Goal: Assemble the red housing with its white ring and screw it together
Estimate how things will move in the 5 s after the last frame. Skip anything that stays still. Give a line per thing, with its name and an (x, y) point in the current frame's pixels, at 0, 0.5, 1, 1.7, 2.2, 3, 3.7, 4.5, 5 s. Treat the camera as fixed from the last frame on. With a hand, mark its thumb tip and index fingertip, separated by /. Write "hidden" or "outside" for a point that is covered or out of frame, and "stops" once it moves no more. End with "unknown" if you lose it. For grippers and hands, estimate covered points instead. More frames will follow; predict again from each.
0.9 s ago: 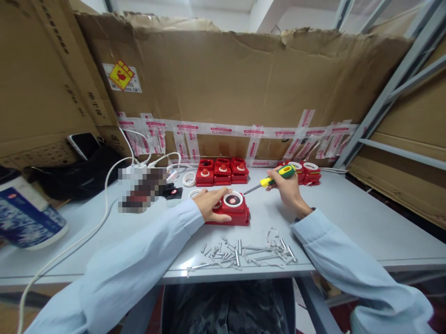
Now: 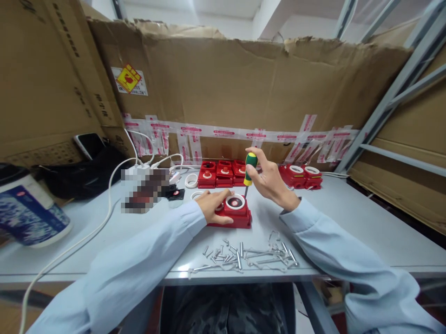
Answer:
right hand: (248, 165)/(245, 151) (253, 162)/(245, 151) (252, 162)/(242, 153) (249, 163)/(244, 152) (245, 170)/(241, 155) (244, 175)/(244, 161) (241, 170)/(250, 163) (245, 172)/(244, 159) (242, 167)/(248, 161)

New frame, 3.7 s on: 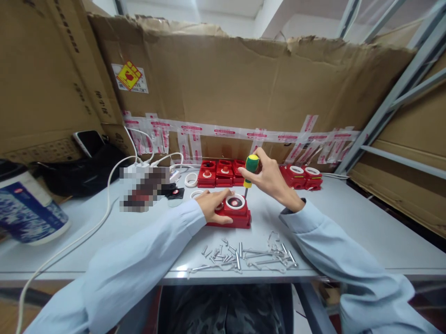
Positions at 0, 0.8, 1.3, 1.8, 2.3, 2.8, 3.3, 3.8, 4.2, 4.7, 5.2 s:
green and yellow screwdriver: (250, 173) (253, 171) (252, 171) (252, 172) (258, 193) (244, 206) (253, 198) (271, 185) (270, 184) (268, 186) (261, 192)
right hand: (242, 169)/(252, 163) (247, 172)/(246, 159) (243, 167)/(250, 161) (243, 172)/(251, 164) (252, 188)/(259, 175) (236, 208)/(241, 193) (247, 198)/(255, 182) (265, 184)/(273, 169) (264, 184)/(272, 169) (260, 187)/(268, 172) (255, 198)/(260, 174)

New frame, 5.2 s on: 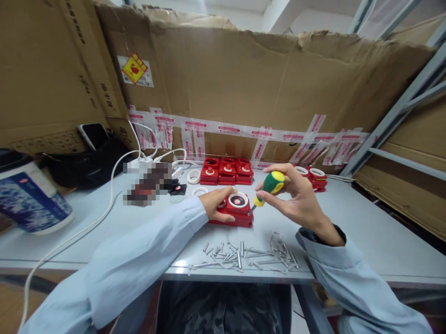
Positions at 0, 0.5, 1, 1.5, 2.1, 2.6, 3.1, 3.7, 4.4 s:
green and yellow screwdriver: (266, 191) (261, 185) (258, 184) (260, 186) (260, 185) (259, 187) (262, 187) stops
right hand: (259, 197)/(264, 173) (262, 185)/(255, 161) (251, 183)/(252, 159) (256, 189)/(255, 165) (255, 187)/(257, 159) (257, 195)/(254, 161) (262, 196)/(257, 165) (266, 195)/(258, 165) (265, 191)/(261, 166)

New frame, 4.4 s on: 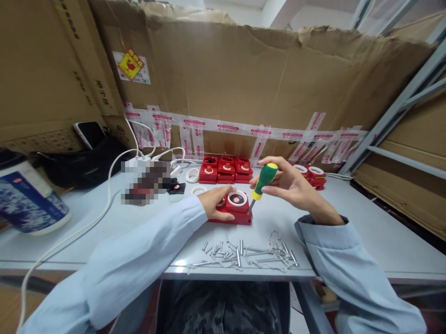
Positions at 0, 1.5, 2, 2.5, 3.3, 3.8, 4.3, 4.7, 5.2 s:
green and yellow screwdriver: (262, 184) (261, 175) (258, 169) (273, 161) (244, 204) (242, 204) (262, 184) (266, 179) (266, 178)
left hand: (233, 219)/(235, 196) (217, 219)/(231, 188) (222, 215)/(237, 190) (224, 217)/(234, 192) (228, 218)/(233, 191) stops
right hand: (264, 190)/(260, 164) (253, 183)/(260, 158) (251, 172)/(260, 150) (264, 165)/(283, 147) (236, 208)/(248, 186) (234, 209)/(246, 187) (254, 185)/(271, 168) (258, 179)/(276, 162) (259, 177)/(277, 162)

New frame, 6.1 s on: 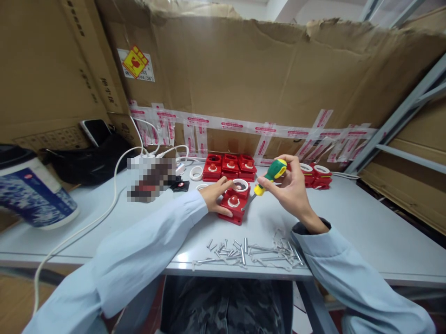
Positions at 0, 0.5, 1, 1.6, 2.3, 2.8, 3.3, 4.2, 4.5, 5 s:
green and yellow screwdriver: (268, 179) (267, 180) (257, 180) (253, 180) (254, 181) (257, 180) (256, 177) (253, 185) (255, 184) (259, 182)
right hand: (258, 182)/(276, 163) (257, 183)/(273, 162) (245, 184)/(259, 155) (249, 184)/(254, 161) (250, 186)/(248, 163) (251, 186)/(251, 163) (255, 185)/(254, 157) (241, 190)/(255, 159) (247, 192)/(254, 163) (248, 185)/(256, 160)

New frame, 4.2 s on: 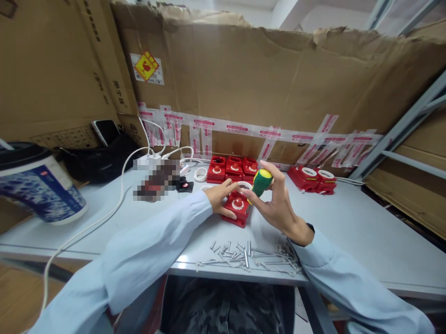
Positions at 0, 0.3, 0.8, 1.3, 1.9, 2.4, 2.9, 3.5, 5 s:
green and yellow screwdriver: (258, 187) (260, 186) (264, 185) (260, 184) (260, 183) (259, 181) (261, 184) (258, 182) (269, 184)
right hand: (245, 192)/(260, 161) (251, 194)/(259, 165) (252, 187)/(261, 163) (251, 187)/(260, 162) (251, 190)/(256, 164) (256, 190)/(257, 167) (262, 193)/(256, 164) (251, 189)/(255, 161) (255, 189)/(273, 165)

